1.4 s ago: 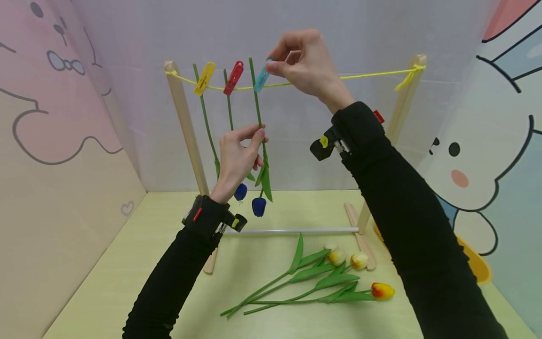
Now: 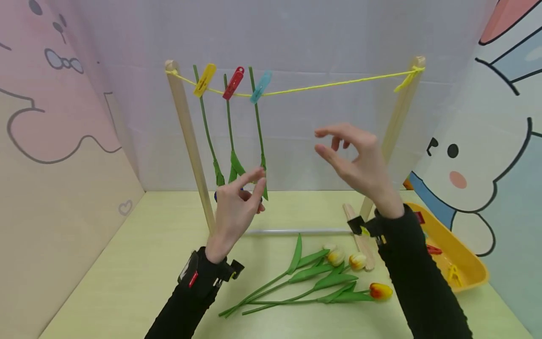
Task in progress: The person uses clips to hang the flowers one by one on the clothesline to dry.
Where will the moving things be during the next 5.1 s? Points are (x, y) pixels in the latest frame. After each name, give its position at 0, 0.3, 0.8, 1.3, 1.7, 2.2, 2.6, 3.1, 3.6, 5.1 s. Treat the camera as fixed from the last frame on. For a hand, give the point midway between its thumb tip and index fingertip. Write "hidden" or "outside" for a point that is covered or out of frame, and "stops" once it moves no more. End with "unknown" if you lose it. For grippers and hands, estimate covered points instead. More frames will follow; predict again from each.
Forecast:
maroon clothespin: hidden (424, 269) hidden hidden hidden hidden hidden (416, 237) (376, 220) (383, 214)

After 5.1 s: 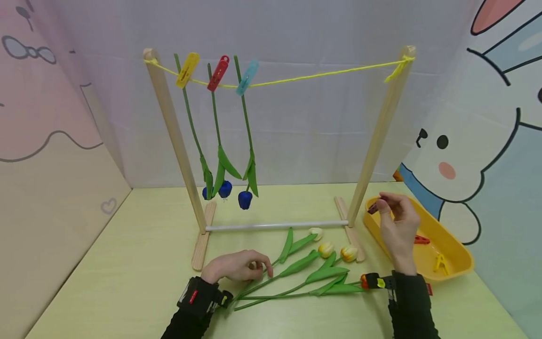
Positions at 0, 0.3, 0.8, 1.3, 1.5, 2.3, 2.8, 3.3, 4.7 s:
white tulip: (276, 263) (280, 261) (277, 241) (271, 235) (273, 233) (267, 186) (272, 161) (276, 141) (271, 135)
maroon clothespin: (374, 207) (376, 207) (377, 207) (374, 208) (374, 207) (369, 169) (355, 127) (325, 90) (281, 72)
left hand: (267, 277) (272, 273) (274, 253) (273, 242) (274, 238) (273, 192) (276, 163) (279, 137) (275, 127)
right hand: (380, 197) (380, 197) (382, 196) (381, 197) (380, 197) (380, 165) (366, 121) (331, 83) (285, 55)

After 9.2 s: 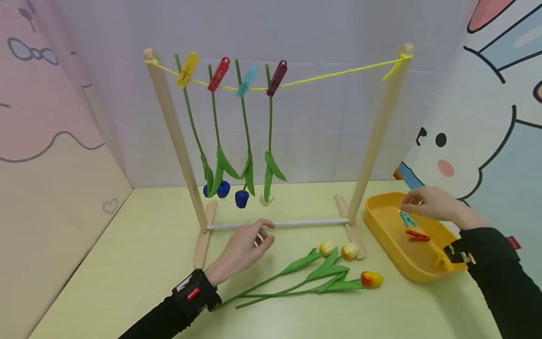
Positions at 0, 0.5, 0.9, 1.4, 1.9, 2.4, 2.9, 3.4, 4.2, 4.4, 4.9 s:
yellow clothespin: (441, 260) (441, 260) (437, 250) (433, 238) (428, 226) (373, 208) (337, 202) (339, 204) (356, 198) (359, 197) (368, 200)
left hand: (273, 234) (267, 240) (269, 241) (270, 243) (268, 244) (273, 270) (268, 281) (265, 284) (263, 278) (263, 277) (262, 273)
right hand: (401, 209) (425, 252) (425, 256) (428, 256) (432, 229) (375, 209) (339, 202) (344, 199) (362, 195) (367, 194) (374, 197)

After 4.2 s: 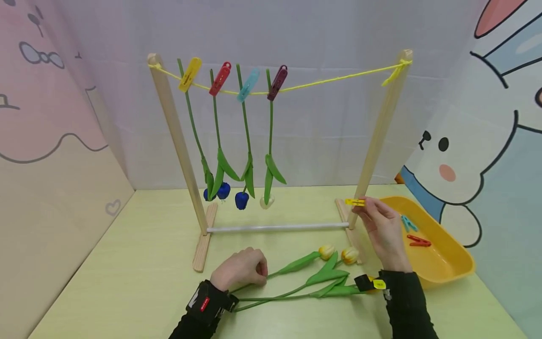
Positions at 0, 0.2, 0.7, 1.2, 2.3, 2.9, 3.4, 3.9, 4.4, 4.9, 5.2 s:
yellow tulip: (276, 274) (276, 272) (275, 269) (274, 269) (272, 253) (273, 239) (273, 233) (273, 228) (273, 209) (285, 185) (289, 174)
yellow clothespin: (356, 202) (358, 201) (368, 204) (372, 203) (379, 201) (379, 202) (380, 202) (374, 203) (374, 199) (366, 170) (358, 146)
left hand: (263, 282) (263, 280) (262, 277) (262, 276) (262, 255) (265, 237) (268, 231) (270, 226) (273, 212) (286, 184) (291, 176)
right hand: (362, 199) (367, 198) (375, 201) (378, 195) (389, 196) (390, 195) (390, 196) (385, 197) (386, 193) (378, 163) (367, 139)

